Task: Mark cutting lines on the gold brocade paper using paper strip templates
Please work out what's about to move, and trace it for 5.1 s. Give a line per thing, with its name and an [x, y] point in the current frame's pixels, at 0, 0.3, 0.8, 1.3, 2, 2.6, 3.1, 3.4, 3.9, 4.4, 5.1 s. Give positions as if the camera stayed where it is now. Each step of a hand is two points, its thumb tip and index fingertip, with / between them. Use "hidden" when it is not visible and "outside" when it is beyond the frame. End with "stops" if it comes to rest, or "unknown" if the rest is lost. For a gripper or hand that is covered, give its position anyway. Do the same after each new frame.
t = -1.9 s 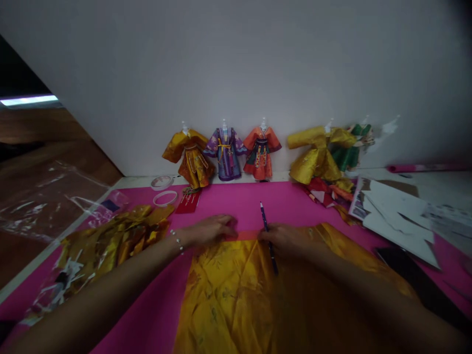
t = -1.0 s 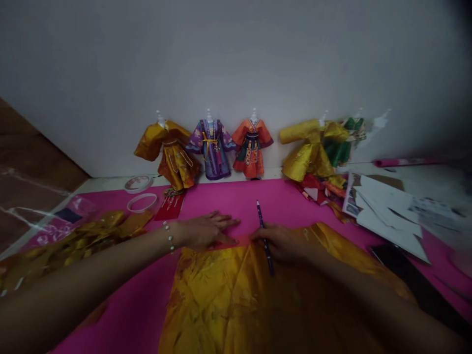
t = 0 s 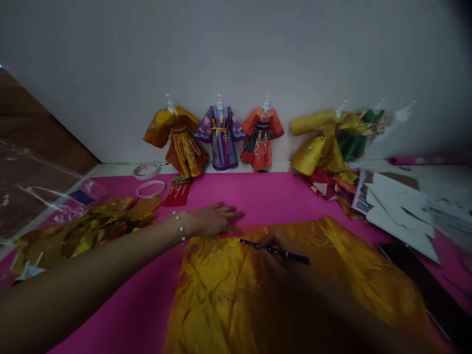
dark patterned pencil: [274, 251] [271, 252] [265, 248] [262, 248] [264, 247] [270, 246] [277, 245] [281, 245] [287, 244] [293, 244] [296, 243]
right hand: [267, 252]/[265, 254] [263, 253]/[262, 256] [256, 246]/[258, 252] [255, 246]/[255, 251] [260, 247]/[257, 250] [265, 247]/[263, 250] [270, 242]/[270, 249] [274, 243]/[274, 249] [282, 243]/[282, 249] [286, 243]/[286, 248] [288, 243]/[288, 248]

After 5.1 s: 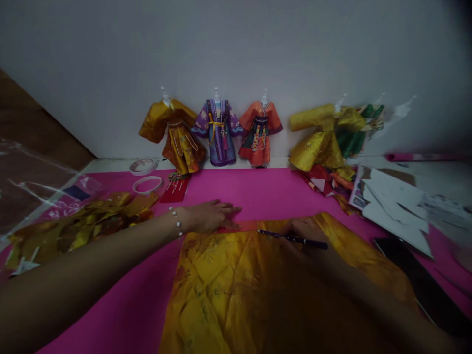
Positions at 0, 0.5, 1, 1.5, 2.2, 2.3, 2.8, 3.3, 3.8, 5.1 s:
dark patterned pencil: [292, 238] [292, 239] [266, 254] [228, 261] [226, 257] [225, 257] [227, 256] [234, 255] [243, 253] [232, 257]
right hand: [284, 238]/[284, 242] [285, 239]/[285, 243] [258, 253]/[250, 257] [223, 264]/[215, 264] [220, 264]/[212, 260] [219, 264]/[212, 260] [221, 260]/[213, 256] [228, 255]/[221, 256] [236, 253]/[232, 254] [228, 262]/[219, 261]

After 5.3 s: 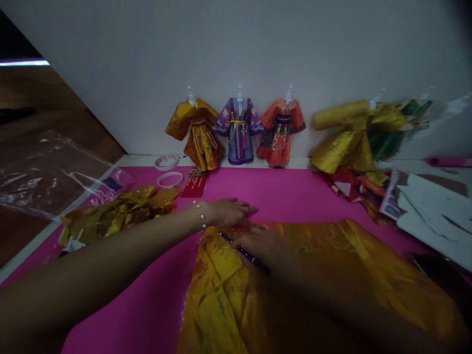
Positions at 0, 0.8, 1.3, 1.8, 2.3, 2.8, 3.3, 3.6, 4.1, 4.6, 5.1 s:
dark patterned pencil: [244, 253] [244, 252] [243, 252] [245, 252] [254, 252] [267, 251] [278, 251] [287, 250] [336, 239] [298, 229] [296, 219]
right hand: [242, 258]/[234, 255] [241, 252]/[230, 250] [238, 252]/[230, 248] [240, 252]/[231, 249] [247, 253]/[241, 251] [261, 255]/[252, 250] [272, 257]/[262, 250] [282, 254]/[272, 253] [321, 233]/[309, 227] [298, 245]/[294, 245] [293, 230]/[286, 226]

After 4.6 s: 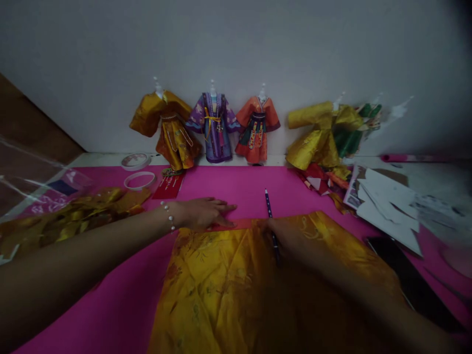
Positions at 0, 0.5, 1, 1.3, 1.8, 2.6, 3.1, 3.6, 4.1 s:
dark patterned pencil: [272, 225] [271, 216] [265, 225] [265, 230] [268, 227] [265, 231] [264, 230] [264, 231] [265, 224]
left hand: [213, 228]/[235, 228] [214, 228]/[236, 227] [214, 228]/[235, 229] [217, 229]/[236, 228] [215, 228]/[236, 228] [219, 227]/[237, 229] [220, 225]/[232, 226] [216, 235]/[219, 234] [217, 239]/[235, 225]
right hand: [273, 240]/[269, 241] [268, 226]/[262, 223] [261, 234]/[253, 231] [260, 235]/[253, 237] [261, 238]/[253, 230] [262, 238]/[251, 234] stops

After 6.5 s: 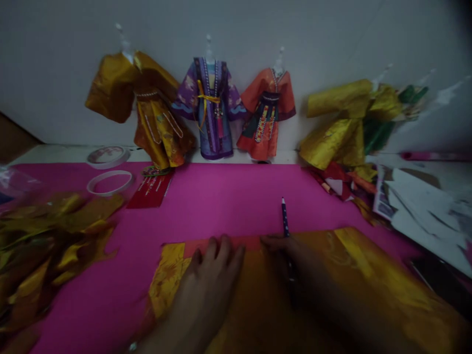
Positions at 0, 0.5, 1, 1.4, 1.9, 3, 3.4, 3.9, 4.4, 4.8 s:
dark patterned pencil: [288, 246] [300, 242] [291, 248] [288, 246] [293, 248] [325, 252] [323, 252] [325, 251] stops
left hand: [213, 273]/[238, 248] [217, 267]/[238, 248] [229, 270]/[242, 248] [236, 269]/[243, 248] [226, 267]/[240, 248] [222, 265]/[240, 248] stops
right hand: [274, 244]/[262, 249] [292, 250]/[279, 233] [284, 253]/[272, 246] [283, 259]/[271, 248] [286, 252]/[273, 241] [286, 242]/[290, 248] [285, 241]/[289, 247] [286, 242]/[289, 249] stops

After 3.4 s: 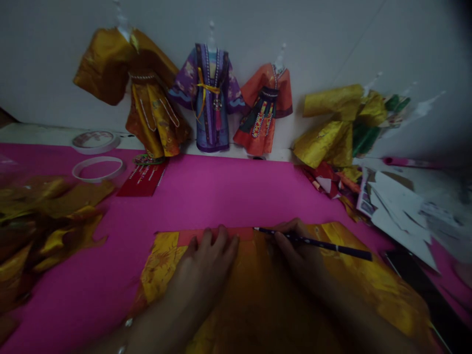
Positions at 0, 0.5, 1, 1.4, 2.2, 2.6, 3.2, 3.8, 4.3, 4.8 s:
dark patterned pencil: [310, 242] [311, 242] [312, 242] [314, 243] [316, 244] [317, 245] [320, 243] [295, 248] stops
right hand: [275, 232]/[279, 237] [276, 233]/[278, 239] [276, 234]/[280, 241] [277, 235]/[280, 241] [278, 238]/[281, 245] [279, 238]/[282, 246] [281, 237]/[286, 245] [275, 235]/[267, 236] stops

